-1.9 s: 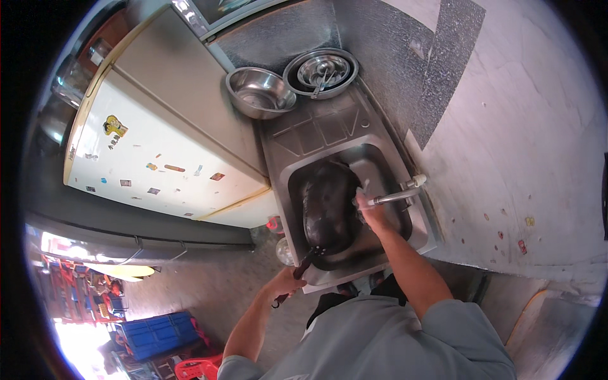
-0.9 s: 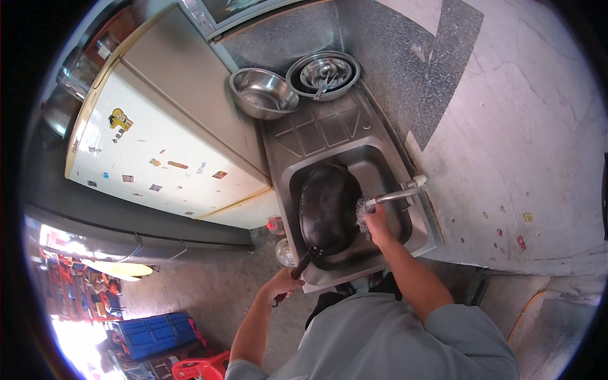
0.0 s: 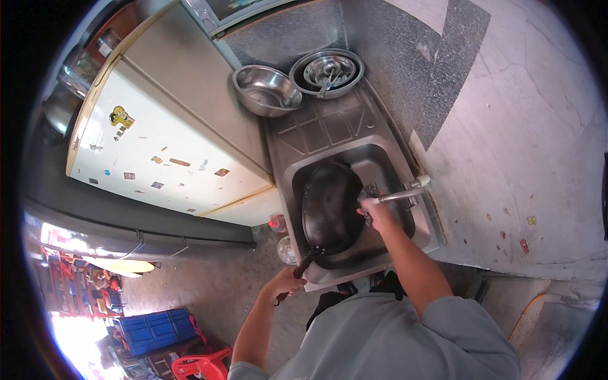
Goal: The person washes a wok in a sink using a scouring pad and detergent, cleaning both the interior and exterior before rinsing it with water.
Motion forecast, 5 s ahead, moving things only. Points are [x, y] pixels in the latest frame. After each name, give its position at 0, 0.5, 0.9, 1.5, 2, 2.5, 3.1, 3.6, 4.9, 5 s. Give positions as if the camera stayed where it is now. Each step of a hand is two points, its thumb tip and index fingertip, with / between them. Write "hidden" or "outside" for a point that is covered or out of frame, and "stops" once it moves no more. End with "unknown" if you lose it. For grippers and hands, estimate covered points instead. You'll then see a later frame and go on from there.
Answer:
black wok with long handle: [332, 209] [332, 209] [332, 209] [331, 209] [331, 209] [334, 210] [343, 221] [354, 226] [347, 227] [345, 227]
steel wool scouring pad: [367, 198] [368, 224] [366, 203] [365, 200] [369, 200] [373, 190] [362, 200] [352, 210] [352, 189] [354, 183]
left hand: [307, 281]/[299, 280] [307, 280]/[300, 280] [307, 281]/[299, 279] [306, 281]/[301, 279] [306, 281]/[301, 279] [309, 281]/[302, 280] [312, 290]/[307, 287] [314, 287]/[315, 283] [300, 287]/[295, 284] [297, 288]/[292, 285]
right hand: [360, 197]/[364, 192] [363, 206]/[364, 200] [365, 178]/[364, 183] [365, 181]/[367, 183] [370, 185]/[374, 185] [366, 195]/[371, 181] [370, 203]/[373, 196] [357, 216]/[352, 199] [356, 192]/[356, 184] [359, 185]/[359, 179]

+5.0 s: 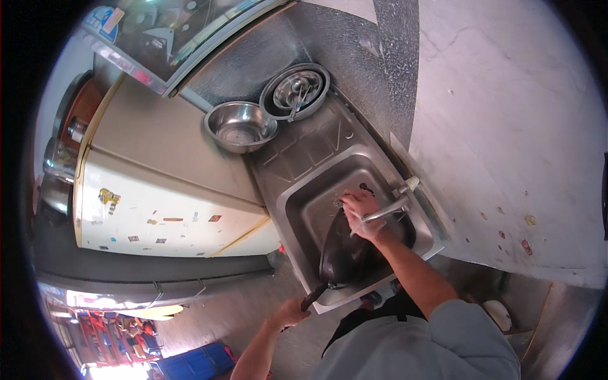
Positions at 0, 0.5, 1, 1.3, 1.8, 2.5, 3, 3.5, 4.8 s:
black wok with long handle: [346, 244] [340, 247] [329, 233] [335, 226] [333, 231] [336, 234] [333, 222] [339, 217] [337, 223]
steel wool scouring pad: [340, 202] [347, 198] [333, 220] [369, 201] [351, 214] [375, 201] [358, 206] [341, 232] [336, 218]
left hand: [309, 311]/[304, 309] [301, 312]/[295, 309] [316, 307]/[309, 307] [331, 303]/[323, 302] [338, 309]/[330, 309] [335, 312]/[328, 310] [342, 294]/[335, 294] [349, 286]/[343, 287] [349, 289]/[342, 290]
right hand: [346, 203]/[345, 197] [354, 198]/[353, 192] [339, 225]/[342, 207] [369, 208]/[373, 195] [348, 204]/[346, 192] [369, 199]/[371, 195] [362, 211]/[359, 198] [353, 240]/[344, 227] [347, 227]/[335, 212]

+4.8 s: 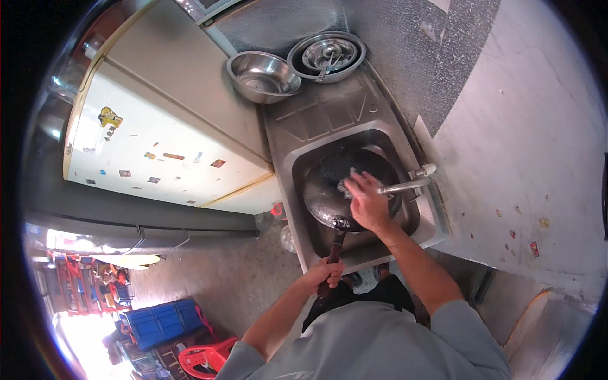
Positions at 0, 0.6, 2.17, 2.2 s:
black wok with long handle: [346, 192] [344, 195] [324, 211] [324, 211]
steel wool scouring pad: [347, 186] [369, 188] [364, 199] [362, 198]
left hand: [345, 262]/[338, 263] [331, 268]/[325, 270] [309, 260]/[305, 259] [308, 263]/[303, 262]
right hand: [355, 198]/[348, 180] [370, 201]/[369, 185] [362, 209]/[368, 194] [361, 209]/[367, 195]

